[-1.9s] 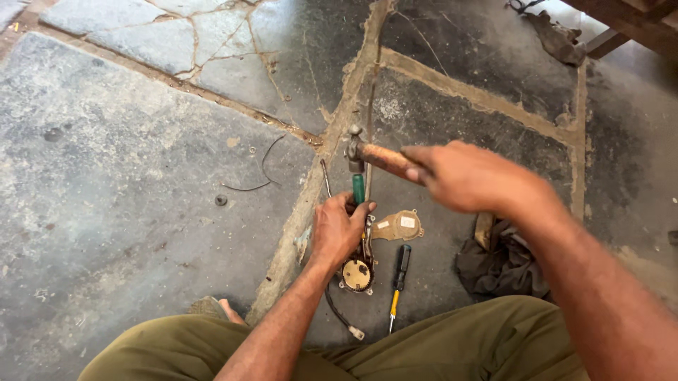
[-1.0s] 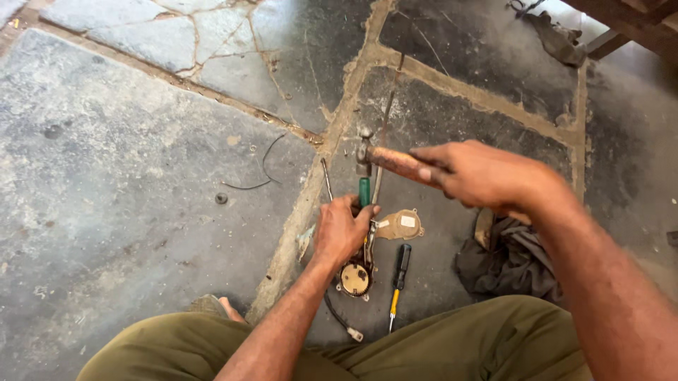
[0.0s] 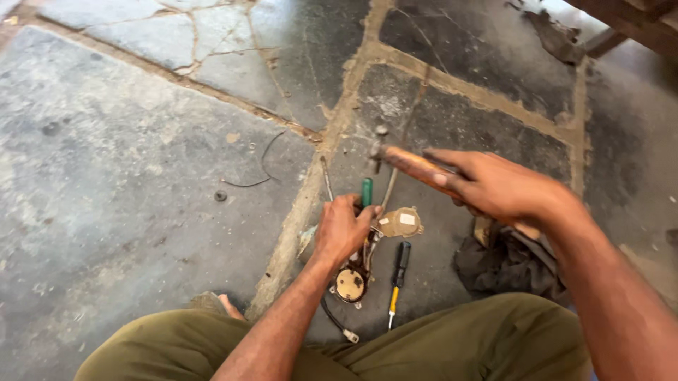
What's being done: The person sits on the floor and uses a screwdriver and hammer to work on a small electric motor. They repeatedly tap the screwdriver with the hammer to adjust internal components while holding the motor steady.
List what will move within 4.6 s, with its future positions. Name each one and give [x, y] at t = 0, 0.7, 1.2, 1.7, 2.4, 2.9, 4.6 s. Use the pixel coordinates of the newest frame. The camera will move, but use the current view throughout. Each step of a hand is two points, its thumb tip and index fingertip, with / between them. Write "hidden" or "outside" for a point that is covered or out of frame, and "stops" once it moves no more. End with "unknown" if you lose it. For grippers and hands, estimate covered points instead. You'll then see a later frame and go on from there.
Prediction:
ball-peen hammer with wooden handle: [440, 179] [397, 267] [420, 241] [424, 241] [500, 247] [486, 247] [468, 356]
green-handled screwdriver: [367, 204] [352, 196] [345, 185] [368, 179] [407, 305] [403, 300] [417, 291]
electric motor with gear housing and cable: [352, 271] [353, 271] [385, 250] [385, 250] [385, 250] [385, 250] [364, 253]
left hand: [380, 207]/[368, 211] [359, 188]/[353, 194] [332, 171]/[341, 165] [370, 171]/[365, 154] [423, 326]/[437, 311] [430, 319]/[422, 305] [426, 294]/[431, 289]
right hand: [430, 176]/[432, 154] [385, 264]/[382, 254] [415, 237]/[405, 222] [421, 235]/[401, 222] [503, 239]/[486, 232] [489, 239]/[474, 234] [473, 376]/[470, 357]

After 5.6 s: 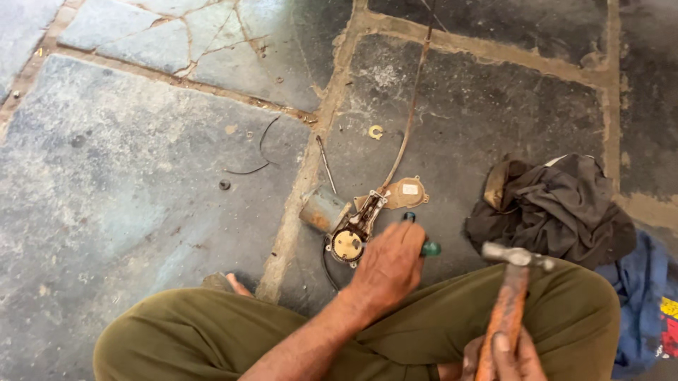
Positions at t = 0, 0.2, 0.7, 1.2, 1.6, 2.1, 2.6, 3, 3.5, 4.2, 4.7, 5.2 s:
ball-peen hammer with wooden handle: [505, 320] [505, 313] [494, 261] [464, 239] [469, 244] [494, 236] [498, 260] [472, 319] [431, 321] [434, 330] [432, 324] [436, 323]
green-handled screwdriver: [400, 248] [332, 199] [299, 219] [336, 187] [421, 259] [396, 242] [398, 247] [393, 249] [392, 250] [392, 239] [394, 248] [392, 248]
electric motor with gear housing and cable: [349, 229] [353, 233] [363, 227] [369, 220] [360, 223] stops
left hand: [413, 252]/[414, 243] [348, 211]/[352, 192] [338, 244]/[322, 209] [352, 201]/[339, 189] [432, 282]/[445, 272] [403, 257]/[418, 248] [423, 281]/[414, 262] [421, 270]/[406, 258] [416, 268]/[407, 258] [415, 246]/[404, 238] [407, 259]/[408, 247] [406, 261]/[411, 248]
right hand: [498, 328]/[497, 312] [508, 328]/[505, 306] [495, 247]/[485, 231] [467, 219]/[457, 211] [475, 216]/[460, 220] [506, 222]/[489, 220] [521, 228]/[499, 227] [472, 303]/[472, 283] [427, 305]/[424, 294] [411, 316]/[421, 302] [420, 313]/[425, 302] [424, 318]/[431, 301]

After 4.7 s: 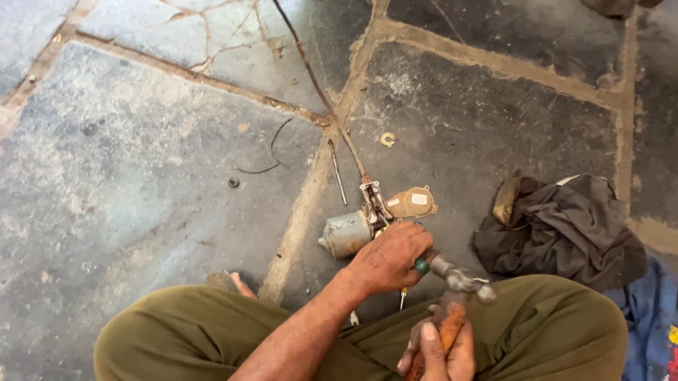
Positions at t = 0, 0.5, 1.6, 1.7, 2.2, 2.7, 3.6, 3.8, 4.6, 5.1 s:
ball-peen hammer with wooden handle: [442, 333] [445, 333] [490, 266] [476, 221] [453, 222] [452, 214] stops
green-handled screwdriver: [408, 254] [404, 254] [353, 184] [321, 180] [312, 220] [290, 224] [284, 227] stops
electric motor with gear housing and cable: [371, 224] [371, 224] [371, 224] [371, 224] [371, 224] [371, 224] [376, 229] [370, 235] [365, 236] [366, 238]
flat metal link arm: hidden hidden hidden hidden hidden hidden hidden [412, 228] [374, 222] [374, 223]
left hand: [420, 266]/[422, 254] [419, 269]/[425, 256] [387, 187]/[370, 180] [365, 192]/[340, 173] [353, 269]/[341, 213] [314, 207]/[303, 199] [346, 272]/[334, 219] [331, 256]/[319, 208] [352, 211]/[362, 201] [348, 211]/[362, 208]
right hand: [430, 322]/[434, 311] [434, 327]/[441, 310] [488, 226]/[485, 226] [465, 194]/[477, 189] [441, 206]/[466, 193] [426, 203]/[437, 185] [409, 251]/[420, 230] [420, 243]/[435, 225] [390, 234]/[390, 237] [392, 231]/[387, 234]

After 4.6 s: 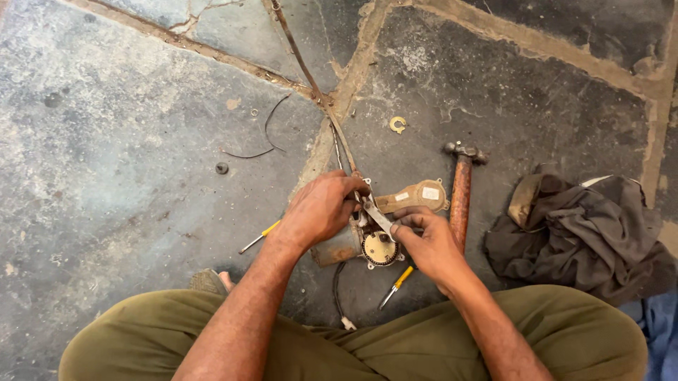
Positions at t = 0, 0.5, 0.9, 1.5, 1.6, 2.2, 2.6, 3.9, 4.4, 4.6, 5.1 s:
green-handled screwdriver: [279, 223] [279, 223] [279, 223] [279, 223] [279, 223] [279, 223] [279, 223] [279, 223] [279, 223] [279, 223] [290, 192]
black-handled screwdriver: [410, 269] [410, 269] [410, 269] [410, 269] [410, 269] [410, 269] [410, 269] [425, 275] [440, 303] [451, 259] [425, 256]
flat metal link arm: [379, 219] [380, 218] [380, 221] [378, 223] [377, 222] [377, 218] [379, 218] [419, 196] stops
left hand: [355, 205]/[366, 193] [350, 205]/[366, 200] [352, 206]/[367, 201] [348, 205]/[367, 201] [349, 206]/[367, 201] [350, 201]/[357, 184] [350, 201]/[358, 185] [355, 259]/[345, 205] [389, 234]/[388, 188] [274, 192]/[274, 175] [300, 181]/[291, 170]
right hand: [395, 228]/[394, 230] [395, 224]/[390, 225] [390, 254]/[398, 236] [383, 251]/[395, 231] [381, 247]/[394, 230] [375, 238]/[392, 235] [377, 237]/[395, 233] [416, 233]/[441, 202] [443, 216]/[474, 179] [445, 206]/[467, 180] [438, 216]/[470, 194]

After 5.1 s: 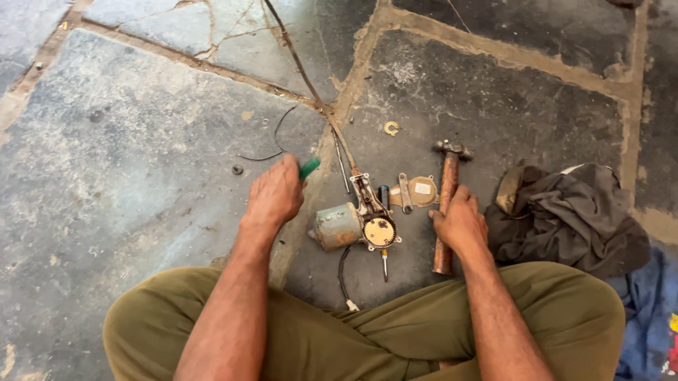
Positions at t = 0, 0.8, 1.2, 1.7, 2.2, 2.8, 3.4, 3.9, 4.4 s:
ball-peen hammer with wooden handle: [447, 205] [447, 205] [505, 172] [427, 323] [430, 330] [390, 357] [382, 349] [316, 342] [318, 324]
green-handled screwdriver: [293, 180] [401, 220] [407, 239] [399, 252] [403, 262] [404, 247] [403, 239] [392, 218] [398, 211]
left hand: [304, 180]/[296, 170] [376, 240]/[387, 217] [368, 250]/[389, 231] [382, 258]/[395, 240] [378, 263]/[395, 247] [373, 250]/[390, 232] [365, 247]/[383, 227] [359, 233]/[368, 213] [366, 239]/[378, 212]
right hand: [431, 214]/[459, 193] [433, 197]/[458, 184] [491, 161]/[489, 157] [421, 330]/[439, 297] [413, 332]/[432, 300] [389, 351]/[400, 315] [367, 354]/[387, 311] [360, 352]/[381, 313] [368, 345]/[389, 304]

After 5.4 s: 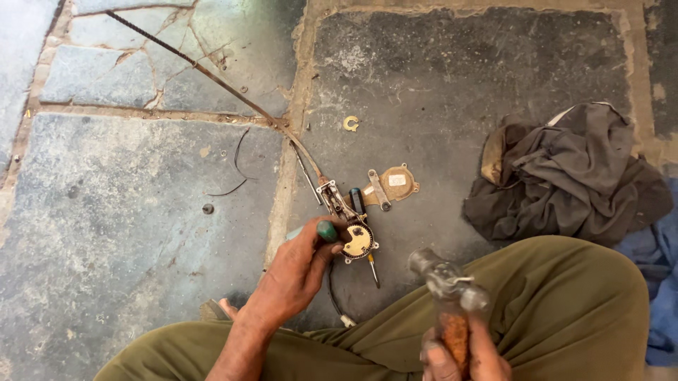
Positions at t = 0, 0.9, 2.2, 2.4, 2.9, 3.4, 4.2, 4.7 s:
ball-peen hammer with wooden handle: [454, 333] [431, 346] [415, 358] [414, 359] [417, 358] [468, 327] [442, 251] [437, 247]
green-handled screwdriver: [331, 233] [363, 274] [362, 288] [360, 287] [360, 287] [313, 243] [300, 203] [306, 202]
left hand: [336, 246]/[342, 224] [355, 281]/[369, 260] [343, 298]/[369, 280] [343, 297]/[367, 279] [344, 294]/[365, 278] [320, 254]/[323, 231] [310, 205]/[298, 198] [315, 204]/[305, 198]
right hand: [437, 345]/[461, 301] [418, 351]/[440, 311] [403, 345]/[413, 317] [405, 347]/[415, 318] [409, 348]/[419, 320] [453, 339]/[451, 304] [439, 188]/[423, 194] [434, 187]/[418, 192]

